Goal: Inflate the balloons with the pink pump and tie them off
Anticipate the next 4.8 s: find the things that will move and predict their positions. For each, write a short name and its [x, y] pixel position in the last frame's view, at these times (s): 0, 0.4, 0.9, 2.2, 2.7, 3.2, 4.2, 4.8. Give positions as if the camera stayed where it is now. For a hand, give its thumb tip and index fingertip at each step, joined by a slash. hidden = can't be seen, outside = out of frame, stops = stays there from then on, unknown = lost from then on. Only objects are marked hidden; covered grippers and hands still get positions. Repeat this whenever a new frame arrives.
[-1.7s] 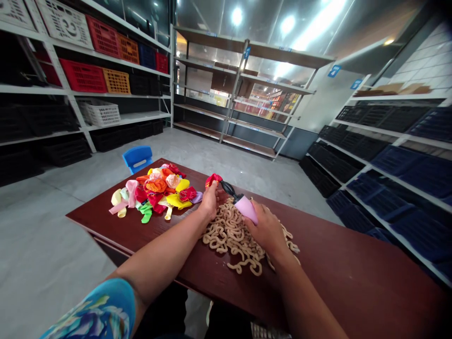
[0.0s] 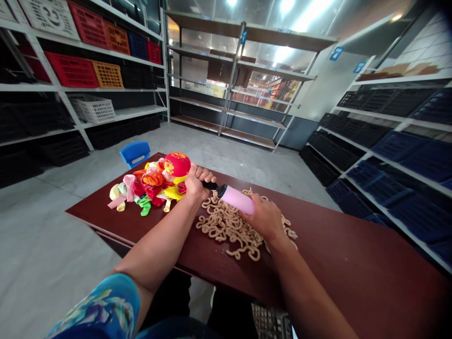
pink hand pump: [236, 199] [246, 197] [240, 199] [252, 198] [237, 201] [253, 199] [242, 200] [257, 200]
red balloon with gold print: [177, 166] [154, 161] [174, 165] [145, 159] [169, 159] [148, 159] [159, 160] [145, 158]
left hand: [191, 160]/[197, 178] [171, 152]/[180, 171] [194, 160]/[199, 178] [175, 154]/[178, 172] [199, 161]/[197, 179] [180, 156]/[182, 172] [192, 161]/[191, 176] [178, 155]/[181, 172]
right hand: [245, 209]/[252, 201] [256, 207]/[261, 200] [250, 210]/[255, 201] [260, 208]/[264, 200] [243, 212]/[248, 201] [262, 209]/[266, 203] [252, 211]/[254, 200] [267, 210]/[267, 201]

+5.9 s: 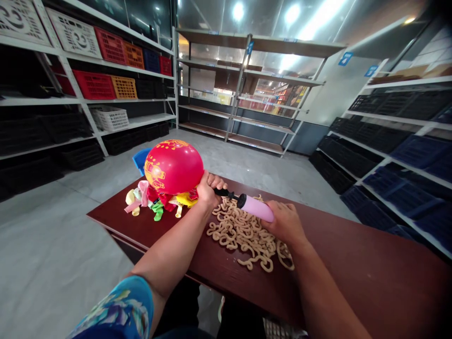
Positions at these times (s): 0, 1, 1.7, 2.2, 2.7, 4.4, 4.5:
pink hand pump: [256, 207] [251, 209] [260, 209] [265, 209] [263, 209] [320, 249] [320, 249]
red balloon with gold print: [174, 168] [179, 168] [176, 167] [169, 165] [183, 171] [318, 195] [319, 191]
left hand: [209, 170]/[208, 186] [213, 170]/[214, 187] [212, 170]/[212, 186] [206, 167]/[207, 181] [219, 174]/[220, 189] [268, 221]/[262, 226] [267, 218]/[258, 227]

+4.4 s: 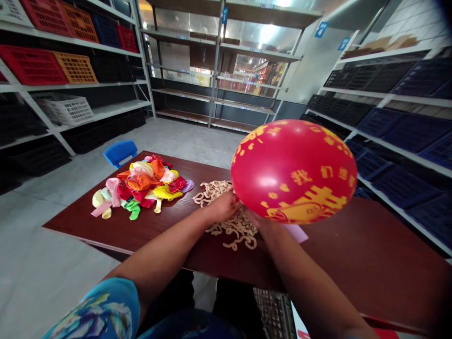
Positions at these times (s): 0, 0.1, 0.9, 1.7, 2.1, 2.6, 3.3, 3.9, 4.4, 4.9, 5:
red balloon with gold print: [293, 171] [294, 166] [261, 146] [217, 148] [252, 147] [241, 156] [235, 155] [245, 162] [249, 151] [263, 170] [255, 157]
short beige string: hidden hidden hidden [251, 190] [239, 186] [236, 191] [234, 191] [235, 194] [242, 185] [197, 154] [204, 160]
left hand: [248, 203]/[242, 209] [247, 200]/[239, 210] [214, 166]/[213, 173] [213, 166]/[216, 171] [230, 178]/[233, 183] [232, 181]/[235, 188] [231, 180]/[233, 188] [237, 185]/[238, 192] [231, 182]/[235, 189] [230, 183]/[228, 191] [226, 179]/[223, 187]

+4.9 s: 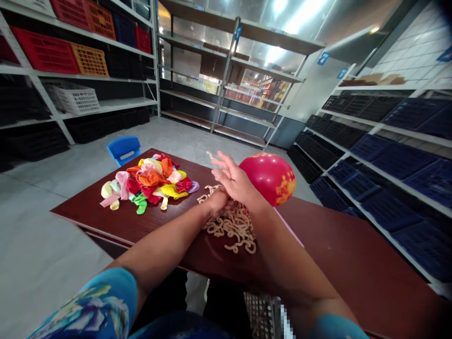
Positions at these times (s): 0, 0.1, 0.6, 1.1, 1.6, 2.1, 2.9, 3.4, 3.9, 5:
red balloon with gold print: [268, 179] [262, 167] [237, 158] [272, 167] [244, 168] [244, 168] [241, 168] [249, 164] [244, 163] [247, 161]
short beige string: [211, 157] [216, 164] [233, 188] [235, 191] [231, 189] [235, 192] [239, 193] [237, 191] stops
right hand: [218, 172]/[218, 154] [231, 174]/[224, 162] [238, 190]/[234, 189] [238, 191]/[233, 192] [238, 194]/[237, 196] [239, 196]/[238, 195] [241, 195]/[243, 197] [243, 192]/[240, 190] [240, 195]/[238, 190] [241, 196]/[237, 194]

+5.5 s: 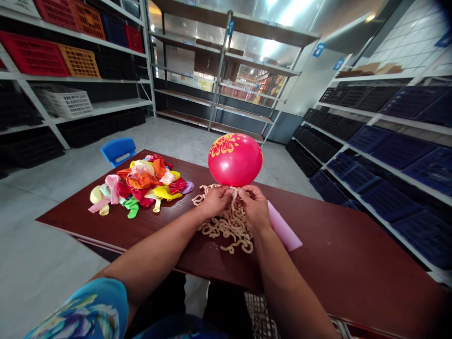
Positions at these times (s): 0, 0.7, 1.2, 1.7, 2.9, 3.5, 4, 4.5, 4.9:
pink hand pump: [280, 225] [280, 225] [280, 225] [280, 225] [280, 225] [280, 225] [272, 219] [245, 218] [241, 218]
red balloon with gold print: [235, 160] [222, 168] [239, 158] [210, 144] hidden hidden hidden hidden hidden
red balloon with white print: [177, 186] [177, 186] [177, 186] hidden [230, 188] [221, 186] [198, 176] stops
short beige string: [235, 192] [242, 199] [233, 177] hidden hidden hidden hidden hidden hidden
left hand: [234, 191]/[233, 198] [241, 204]/[237, 214] [230, 171]/[231, 180] [199, 182]/[194, 181] [218, 176]/[229, 186] [233, 190]/[241, 192] [208, 174]/[207, 173] [203, 172]/[204, 169] [206, 173]/[204, 169]
right hand: [241, 189]/[242, 190] [243, 188]/[245, 191] [240, 190]/[244, 184] [239, 190]/[242, 185] [238, 189]/[241, 186] [233, 193]/[237, 185] [265, 206]/[274, 203] [254, 229]/[256, 212] [250, 229]/[254, 213]

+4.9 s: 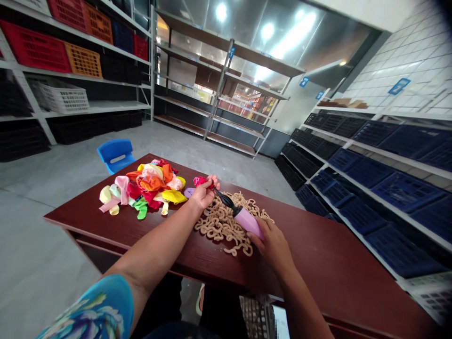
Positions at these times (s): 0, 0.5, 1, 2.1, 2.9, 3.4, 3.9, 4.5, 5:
pink hand pump: [246, 221] [239, 211] [234, 204] [256, 202] [254, 201] [259, 201] [251, 199] [252, 201] [258, 200]
red balloon with white print: [201, 182] [201, 186] [190, 186] [197, 162] [194, 162] [171, 151] [188, 156] [186, 158] [168, 151]
left hand: [212, 180]/[211, 176] [216, 182]/[214, 180] [200, 170]/[201, 185] [222, 162]/[219, 177] [219, 163]/[216, 179] [200, 151]/[198, 166] [217, 160]/[213, 176] [216, 162]/[212, 177] [200, 152]/[197, 168]
right hand: [252, 233]/[255, 218] [245, 222]/[247, 208] [237, 213]/[237, 198] [249, 210]/[253, 205] [249, 211]/[253, 205] [254, 210]/[258, 204] [247, 211]/[251, 204] [248, 211]/[252, 203] [255, 210]/[258, 202]

